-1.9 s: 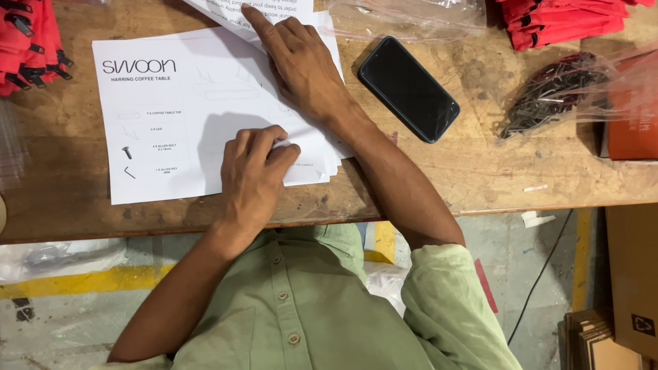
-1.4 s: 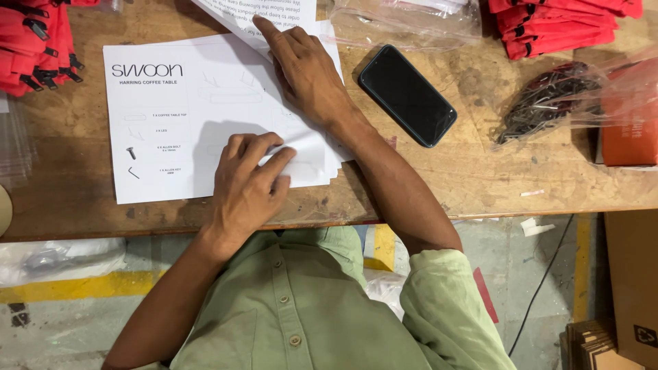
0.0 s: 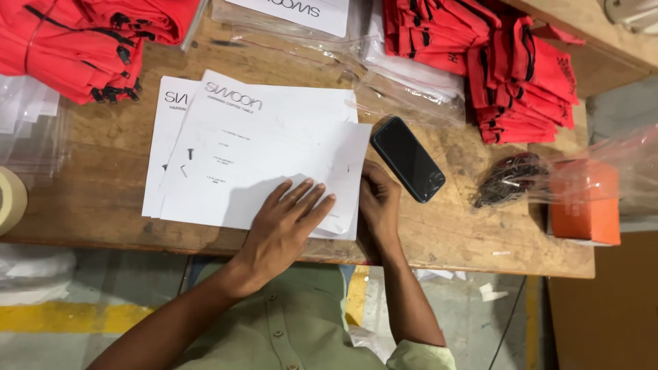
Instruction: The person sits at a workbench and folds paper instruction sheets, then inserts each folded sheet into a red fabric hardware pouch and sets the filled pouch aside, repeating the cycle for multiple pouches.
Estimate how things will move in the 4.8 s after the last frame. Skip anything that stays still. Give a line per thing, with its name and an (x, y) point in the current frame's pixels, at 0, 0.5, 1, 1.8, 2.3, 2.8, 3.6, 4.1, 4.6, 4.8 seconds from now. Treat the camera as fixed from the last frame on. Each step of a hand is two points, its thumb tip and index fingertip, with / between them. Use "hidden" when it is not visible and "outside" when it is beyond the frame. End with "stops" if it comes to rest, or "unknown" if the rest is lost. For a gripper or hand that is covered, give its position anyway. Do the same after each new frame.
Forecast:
white instruction sheet set: (265, 156) (284, 163) (295, 164) (297, 195) (296, 196) (298, 195) (299, 195) (281, 164) stops
left hand: (301, 220)/(327, 195) (276, 184)/(253, 143) (214, 130)/(200, 92) (208, 128)/(210, 100) (203, 154)/(208, 99) (203, 156)/(211, 102) (205, 155)/(212, 103) (186, 143)/(174, 93) (184, 141)/(179, 91) (184, 140)/(181, 92)
right hand: (357, 181)/(349, 169) (358, 169)/(354, 162) (381, 169)/(383, 168) (379, 172)/(372, 170) (380, 175)/(372, 175) (381, 174)/(373, 175) (381, 173)/(374, 175) (373, 181)/(375, 165) (381, 179)/(382, 165) (380, 179)/(382, 163)

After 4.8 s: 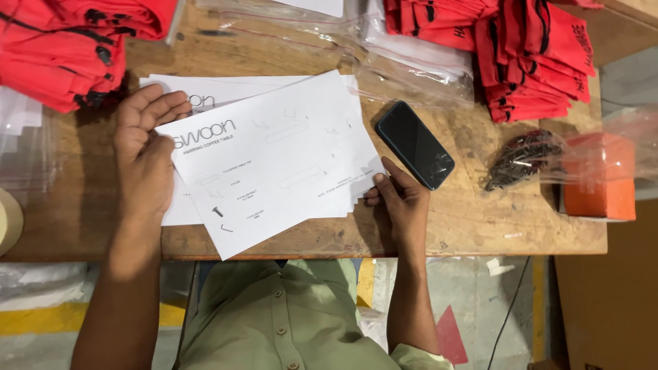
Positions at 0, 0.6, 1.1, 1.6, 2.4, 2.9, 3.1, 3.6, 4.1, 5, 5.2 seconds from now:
white instruction sheet set: (276, 161) (273, 158) (277, 160) (283, 138) (241, 170) (238, 171) (239, 171) (236, 162) (235, 165) (233, 159) (234, 159)
left hand: (167, 141)/(160, 89) (165, 147)/(158, 92) (167, 153)/(158, 97) (166, 156)/(155, 97) (172, 158)/(157, 100) (170, 159)/(156, 100) (171, 159)/(158, 101) (177, 160)/(162, 99) (180, 157)/(165, 97) (165, 141)/(152, 86) (166, 127)/(133, 81)
right hand: (377, 175)/(379, 158) (350, 177)/(356, 155) (330, 167)/(336, 145) (335, 163)/(343, 145) (293, 214)/(264, 193) (287, 225)/(257, 199) (289, 219)/(256, 197) (285, 203)/(264, 181) (222, 133)/(218, 92) (300, 177)/(313, 128) (284, 147)/(300, 144)

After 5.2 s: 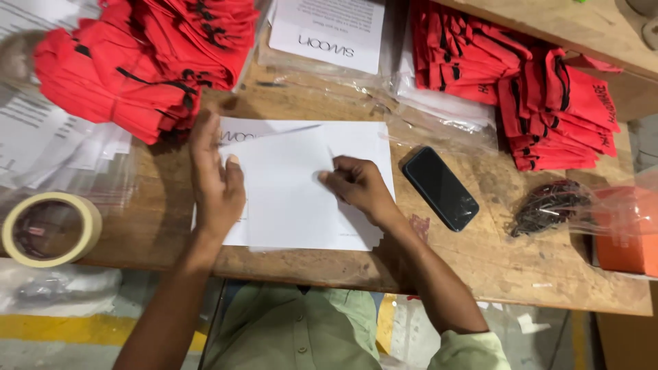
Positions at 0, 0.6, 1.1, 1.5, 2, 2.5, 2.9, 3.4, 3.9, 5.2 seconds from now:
white instruction sheet set: (285, 187) (297, 160) (278, 164) (275, 162) (274, 161) (291, 161) (286, 161) (278, 159) (279, 167) (279, 157)
left hand: (236, 158)/(221, 121) (304, 234)/(300, 206) (291, 230)/(284, 213) (291, 228)/(283, 213) (299, 224)/(297, 202) (320, 211)/(305, 207) (321, 207)/(307, 206) (307, 204)/(325, 176) (305, 175)/(287, 134) (312, 209)/(292, 165)
right hand: (325, 178)/(339, 175) (338, 176)/(339, 165) (317, 200)/(291, 177) (314, 201)/(288, 180) (312, 202)/(290, 179) (358, 195)/(355, 165) (351, 221)/(335, 191) (346, 217)/(332, 182) (343, 206)/(332, 177) (306, 185)/(325, 187)

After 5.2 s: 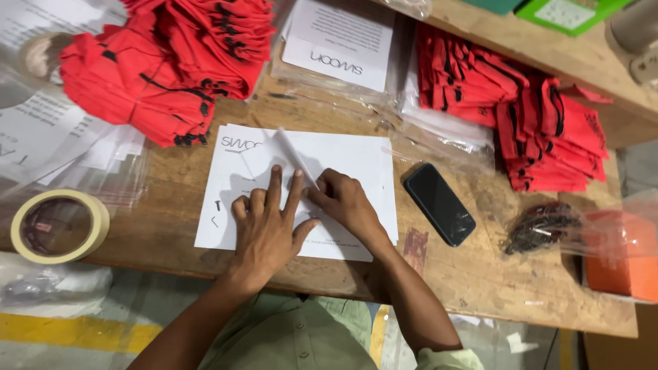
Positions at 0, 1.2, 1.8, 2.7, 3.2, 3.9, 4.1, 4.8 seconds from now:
white instruction sheet set: (283, 164) (279, 170) (298, 200) (368, 176) (369, 174) (389, 228) (391, 228) (381, 233)
red fabric hardware pouch: hidden outside (294, 162) (316, 161) (311, 199) (304, 194) (305, 193) (310, 195)
left hand: (312, 218)/(295, 173) (278, 212)/(272, 181) (271, 198)/(273, 199) (344, 193)/(343, 184) (318, 253)/(314, 250) (337, 224)/(331, 219) (329, 216)/(324, 216) (341, 221)/(335, 218)
right hand: (308, 194)/(326, 197) outside (364, 195)/(374, 159) (369, 201)/(356, 198) (370, 195)/(366, 196) (387, 253)/(383, 241) (382, 259)/(378, 249) (375, 259)/(367, 250)

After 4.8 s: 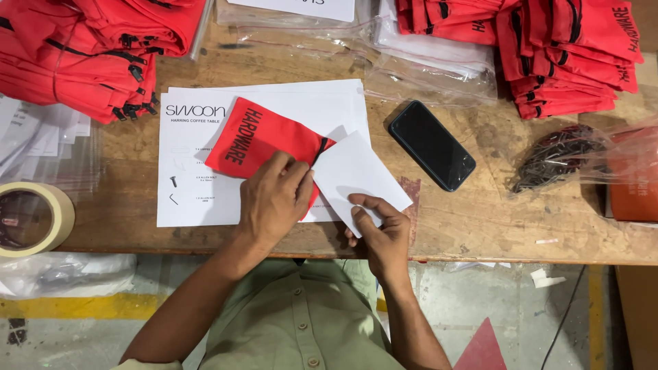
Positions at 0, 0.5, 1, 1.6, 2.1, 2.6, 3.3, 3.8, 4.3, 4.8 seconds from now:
white instruction sheet set: (360, 180) (343, 195) (333, 195) (335, 199) (329, 202) (331, 195) (340, 184) (339, 183) (342, 172) (323, 173)
red fabric hardware pouch: (267, 149) (259, 151) (258, 147) (262, 141) (249, 144) (252, 149) (275, 136) (276, 134) (285, 123) (280, 125)
left hand: (309, 173)/(302, 171) (311, 158)/(307, 155) (313, 147)/(309, 146) (308, 174)/(312, 160) (299, 181)/(299, 168) (303, 183)/(307, 159) (309, 181)/(306, 169) (316, 171)/(308, 154) (313, 175)/(320, 156) (299, 173)/(308, 155)
right hand: (355, 209)/(347, 201) (342, 224)/(334, 212) (331, 240)/(320, 220) (326, 226)/(322, 203) (331, 212)/(324, 195) (340, 202)/(342, 175) (350, 192)/(355, 172) (343, 191)/(345, 174) (343, 186)/(353, 170) (318, 189)/(334, 160)

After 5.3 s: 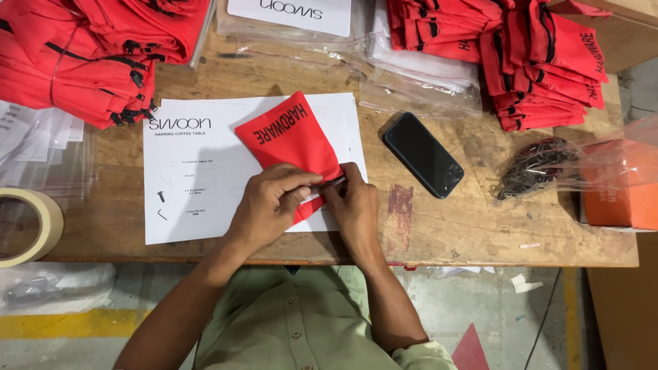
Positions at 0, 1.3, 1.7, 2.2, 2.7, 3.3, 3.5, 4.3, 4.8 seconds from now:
red fabric hardware pouch: (292, 149) (302, 130) (598, 70) (590, 60) stops
left hand: (305, 188)/(317, 175) (316, 201)/(313, 192) (315, 197)/(313, 190) (307, 198)/(306, 187) (317, 205)/(316, 188) (319, 217)/(317, 197) (318, 215)/(316, 194) (334, 250)/(310, 161) (325, 227)/(298, 155)
right hand: (321, 187)/(332, 170) (338, 170)/(334, 136) (598, 60)/(616, 61) (530, 72)/(596, 52) (337, 183)/(356, 129) (330, 168)/(346, 130) (333, 159)/(362, 110) (341, 185)/(348, 150) (341, 183)/(366, 135)

